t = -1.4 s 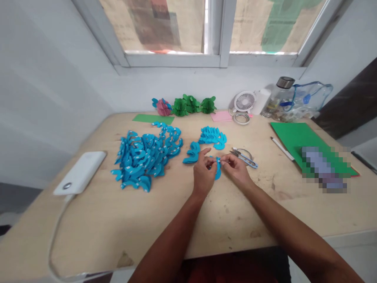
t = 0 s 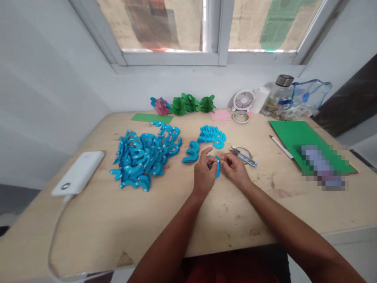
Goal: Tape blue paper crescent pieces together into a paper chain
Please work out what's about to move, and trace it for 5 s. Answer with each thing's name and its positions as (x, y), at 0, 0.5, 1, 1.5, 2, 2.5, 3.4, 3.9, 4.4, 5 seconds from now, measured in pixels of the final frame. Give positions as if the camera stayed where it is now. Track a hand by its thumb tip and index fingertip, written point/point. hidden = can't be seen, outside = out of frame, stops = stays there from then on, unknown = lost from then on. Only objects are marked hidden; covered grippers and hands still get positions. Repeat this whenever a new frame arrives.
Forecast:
left hand: (216, 164)/(214, 149) (216, 164)/(215, 152) (215, 164)/(217, 159) (215, 163)/(214, 153) (218, 163)/(216, 154) (217, 165)/(218, 155) (224, 166)/(220, 153) (225, 168)/(224, 156) (215, 160)/(206, 147) (218, 160)/(213, 151)
right hand: (221, 162)/(220, 163) (222, 162)/(220, 164) (221, 163)/(220, 165) (222, 163)/(218, 162) (219, 161)/(221, 164) (223, 160)/(222, 163) (227, 156)/(225, 155) (225, 158)/(225, 159) (220, 161)/(220, 162) (222, 161)/(222, 162)

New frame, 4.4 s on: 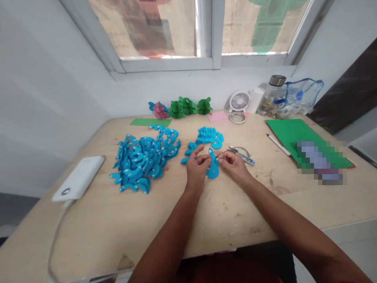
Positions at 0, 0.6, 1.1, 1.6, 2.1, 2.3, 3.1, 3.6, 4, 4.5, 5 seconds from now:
left hand: (213, 159)/(204, 148) (215, 159)/(210, 151) (218, 162)/(217, 164) (215, 163)/(217, 163) (214, 163)/(218, 165) (215, 163)/(218, 166) (215, 164)/(217, 167) (215, 163)/(217, 165) (217, 161)/(217, 163) (218, 163)/(217, 165) (216, 160)/(215, 162)
right hand: (218, 160)/(218, 161) (219, 160)/(220, 161) (222, 157)/(222, 159) (220, 162)/(220, 164) (221, 162)/(220, 164) (221, 162)/(220, 164) (220, 163)/(219, 164) (226, 158)/(223, 154) (221, 159)/(223, 164) (227, 155)/(228, 160) (235, 149)/(234, 149)

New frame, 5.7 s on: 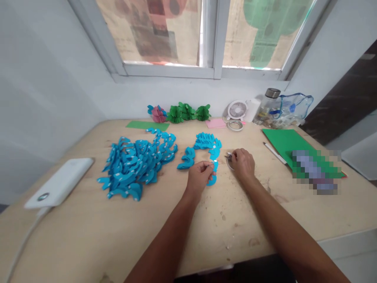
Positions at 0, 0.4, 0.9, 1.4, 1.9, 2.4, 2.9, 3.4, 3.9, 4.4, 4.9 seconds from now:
small white tape piece: hidden hidden (229, 154) (220, 161) (216, 165) (218, 162) (217, 163) (217, 164) (217, 165) (218, 163) (219, 162)
right hand: (234, 155)/(233, 157) (233, 155)/(232, 158) (233, 154)/(231, 156) (222, 161)/(222, 162) (218, 165)/(218, 166) (220, 163)/(220, 164) (219, 163)/(219, 163) (218, 164)/(219, 165) (218, 164)/(219, 165) stops

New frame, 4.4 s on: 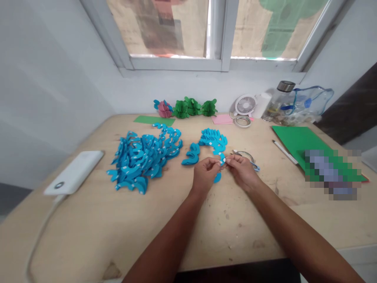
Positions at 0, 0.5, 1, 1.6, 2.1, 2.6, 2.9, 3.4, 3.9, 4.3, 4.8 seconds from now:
left hand: (222, 163)/(221, 165) (223, 165)/(222, 166) (221, 162)/(216, 157) (220, 159)/(215, 158) (217, 159)/(211, 156) stops
right hand: (225, 160)/(226, 162) (225, 159)/(225, 161) (227, 158)/(227, 159) (224, 159)/(224, 162) (222, 162)/(222, 164) (221, 163)/(221, 165) stops

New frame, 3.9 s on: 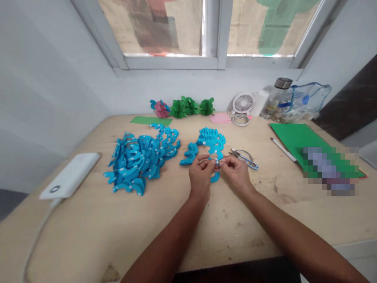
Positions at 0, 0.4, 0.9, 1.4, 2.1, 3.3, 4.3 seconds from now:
left hand: (217, 160)/(210, 157) (216, 160)/(209, 157) (217, 160)/(210, 158) (218, 161)/(209, 156) (217, 161)/(208, 155) (216, 159)/(209, 154) (219, 160)/(208, 149)
right hand: (220, 163)/(219, 165) (220, 163)/(219, 166) (220, 164)/(219, 166) (221, 164)/(219, 166) (221, 161)/(219, 165) (224, 158)/(224, 164) (224, 160)/(221, 155)

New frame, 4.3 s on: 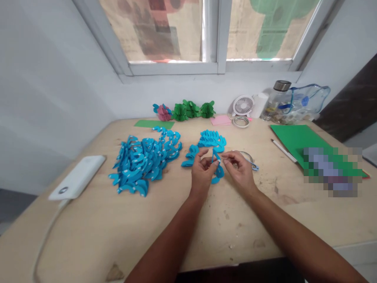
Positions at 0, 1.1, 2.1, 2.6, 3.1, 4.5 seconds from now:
blue paper crescent piece: (217, 169) (217, 171) (216, 175) stops
left hand: (219, 161)/(209, 151) (219, 161)/(218, 158) (223, 166)/(219, 172) (222, 167)/(218, 171) stops
right hand: (224, 161)/(221, 157) (223, 164)/(221, 166) stops

